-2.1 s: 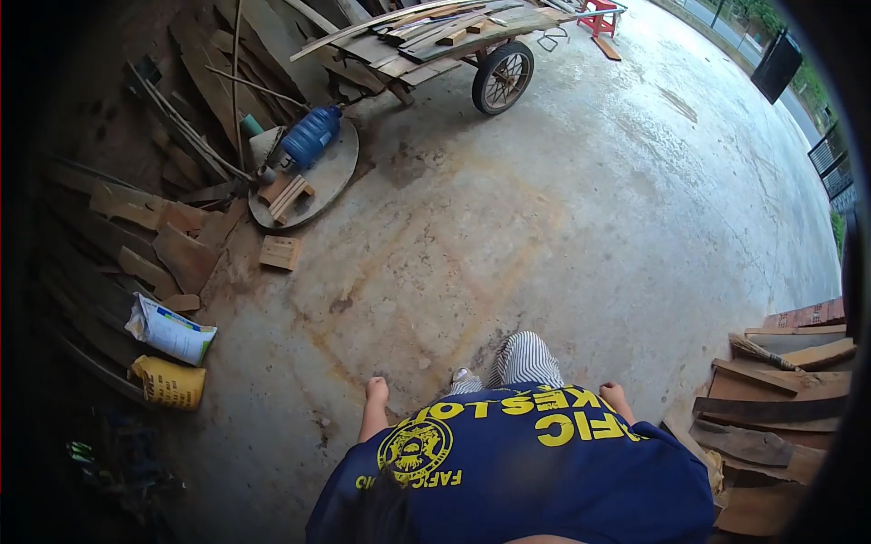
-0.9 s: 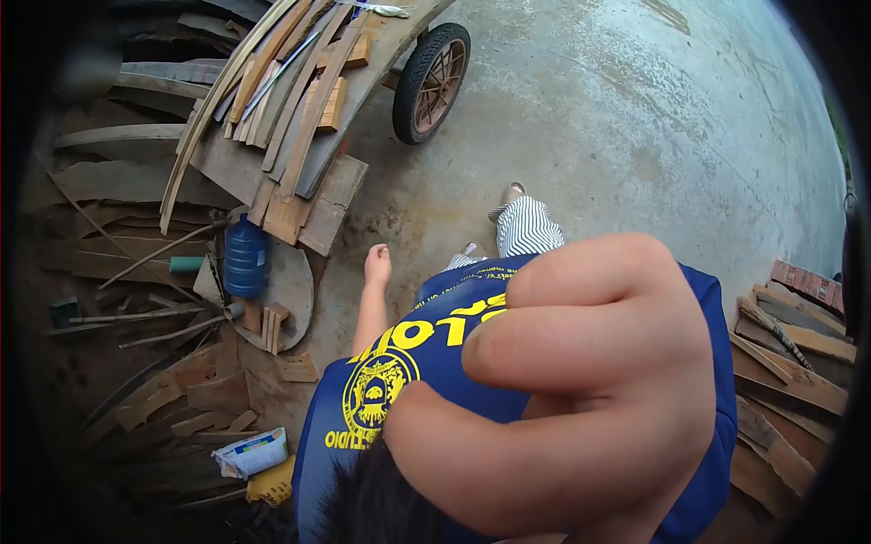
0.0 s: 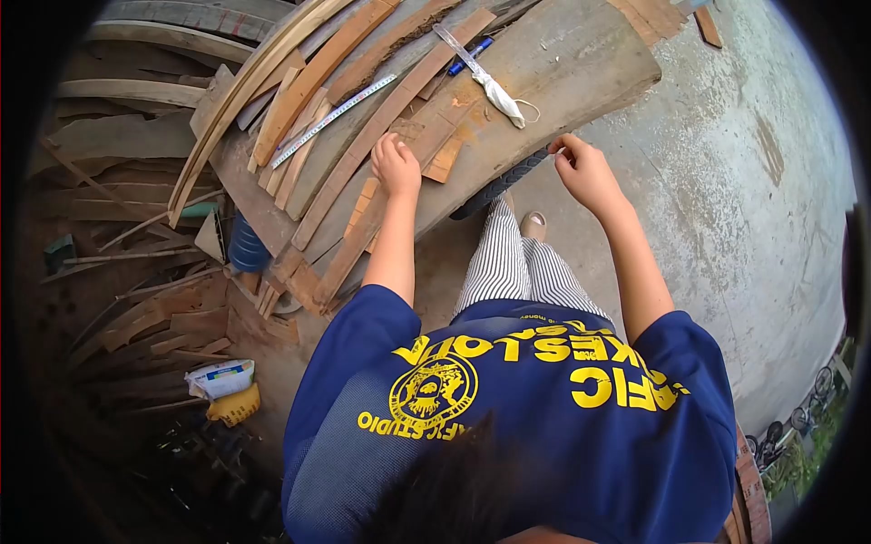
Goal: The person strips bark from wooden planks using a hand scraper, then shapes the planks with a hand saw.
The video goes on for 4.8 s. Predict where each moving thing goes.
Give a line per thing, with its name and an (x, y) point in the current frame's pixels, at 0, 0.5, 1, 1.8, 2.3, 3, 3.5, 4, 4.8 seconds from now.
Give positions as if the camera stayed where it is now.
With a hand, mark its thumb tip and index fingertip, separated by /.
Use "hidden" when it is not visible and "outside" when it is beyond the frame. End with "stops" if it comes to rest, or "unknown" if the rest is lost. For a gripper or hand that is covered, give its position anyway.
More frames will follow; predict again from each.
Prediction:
hand saw blade with white cloth-wrapped handle: (480, 76) (478, 70) (446, 116) (467, 132) (474, 134) (437, 115) (439, 115) (451, 126) (467, 130)
left hand: (404, 144)/(398, 137) (411, 126)/(394, 116) stops
right hand: (562, 158)/(558, 154) (499, 107)/(504, 95) (485, 147)/(494, 142) (508, 168)/(515, 167) (511, 167)/(517, 167) (467, 139)/(476, 141) (470, 140)/(479, 140) (484, 158)/(491, 159) (496, 154)/(502, 156)

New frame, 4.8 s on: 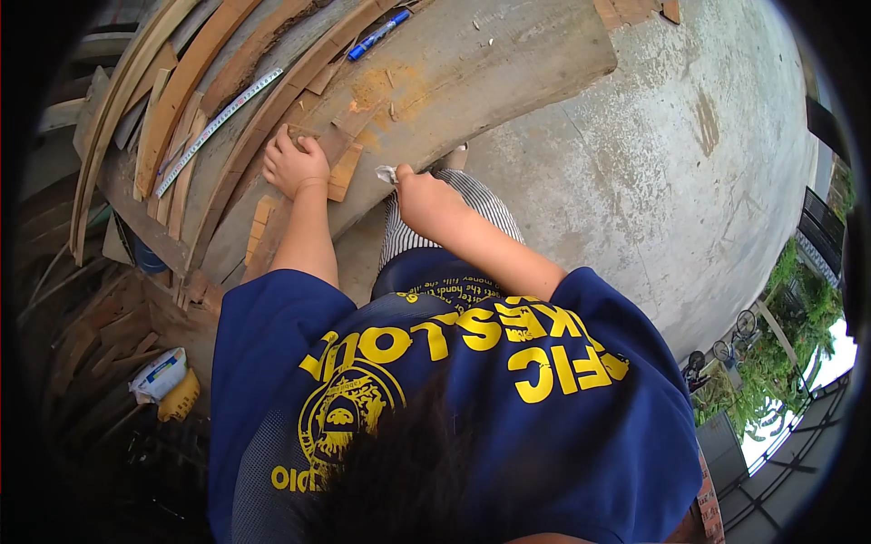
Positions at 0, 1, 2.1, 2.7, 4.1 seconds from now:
hand saw blade with white cloth-wrapped handle: (367, 159) (368, 152) (377, 155) (435, 178) (346, 145)
right hand: (403, 187)/(410, 184) (403, 190)/(413, 190) (407, 185)/(418, 184) (470, 227)/(477, 225) (406, 204)/(375, 159)

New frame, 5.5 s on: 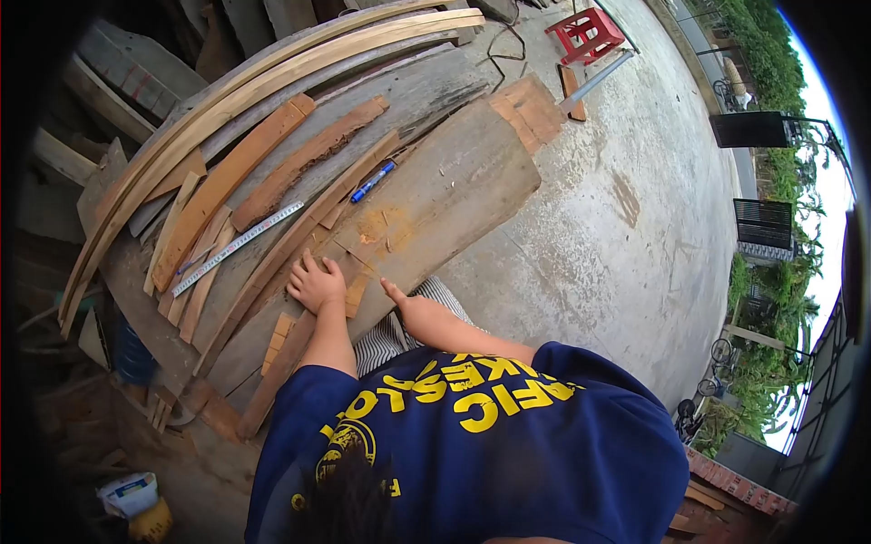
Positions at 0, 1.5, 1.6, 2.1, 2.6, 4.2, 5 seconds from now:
hand saw blade with white cloth-wrapped handle: (369, 268) (389, 267) (390, 274) (383, 273) (369, 269) (362, 259) (375, 265)
right hand: (413, 313)/(390, 277) (421, 304)/(428, 303) (426, 303)/(432, 302) (416, 304)/(421, 303) (400, 296)/(405, 294) (398, 291)/(401, 287) (413, 295)/(417, 293)

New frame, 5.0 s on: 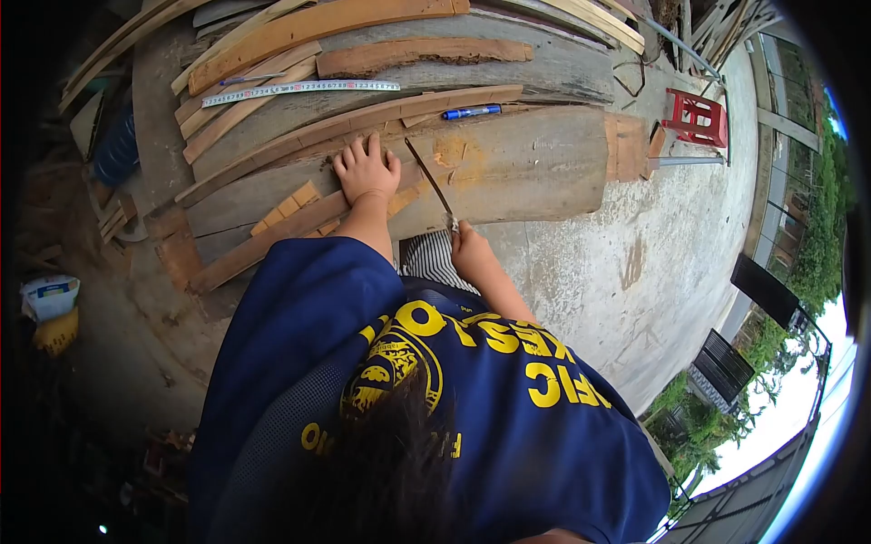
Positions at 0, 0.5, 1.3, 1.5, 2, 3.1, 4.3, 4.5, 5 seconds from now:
hand saw blade with white cloth-wrapped handle: (438, 190) (425, 175) (441, 199) (442, 199) (444, 202) (450, 215) (428, 178) (435, 194) (437, 200)
right hand: (458, 240)/(461, 240) (442, 226)/(447, 227) (458, 246)/(461, 244) (463, 245)/(465, 244) (464, 250)/(467, 249) (467, 267)/(471, 266) (446, 226)/(449, 227) (452, 238)/(455, 241) (452, 245)/(455, 247)

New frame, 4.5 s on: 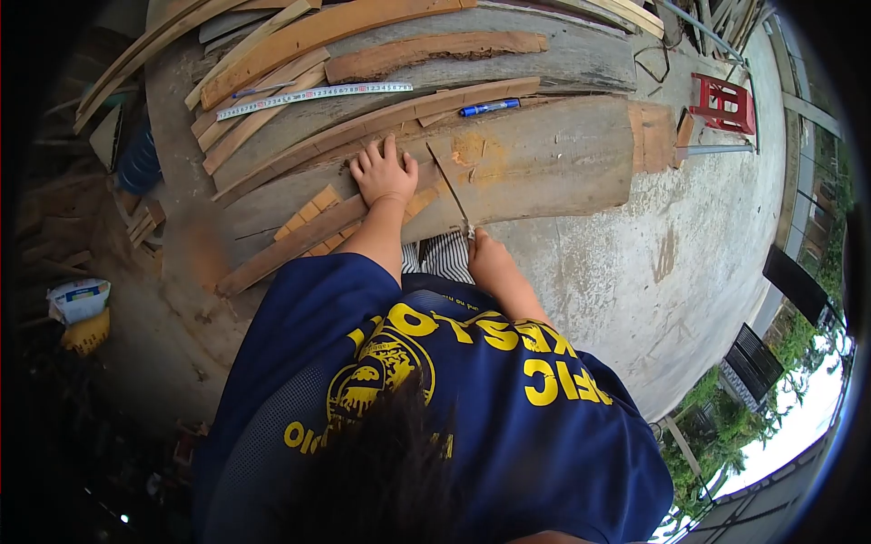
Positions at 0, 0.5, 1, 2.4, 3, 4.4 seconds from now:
hand saw blade with white cloth-wrapped handle: (453, 194) (456, 201) (465, 200) (439, 171) (453, 193) (453, 193)
right hand: (472, 239)/(475, 241) (472, 245)/(476, 247) (485, 246)/(488, 245) (459, 222)/(466, 223) (470, 242)/(474, 243) (468, 237)/(471, 239)

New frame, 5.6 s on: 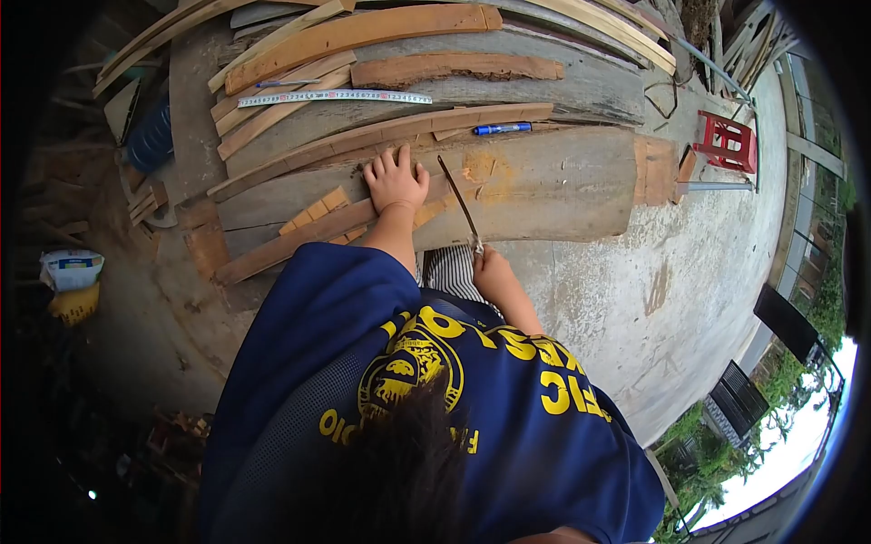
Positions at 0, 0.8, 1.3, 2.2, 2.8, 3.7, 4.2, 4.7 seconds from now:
hand saw blade with white cloth-wrapped handle: (463, 205) (458, 205) (458, 205) (460, 209) (450, 183) (451, 189) (457, 203) (463, 217)
right hand: (476, 253)/(479, 257) (468, 255)/(473, 257) (466, 253)/(470, 257) (469, 256)/(471, 258) (458, 228)/(461, 231) (462, 235)/(465, 235) (468, 251)/(471, 252) (474, 260)/(476, 263)

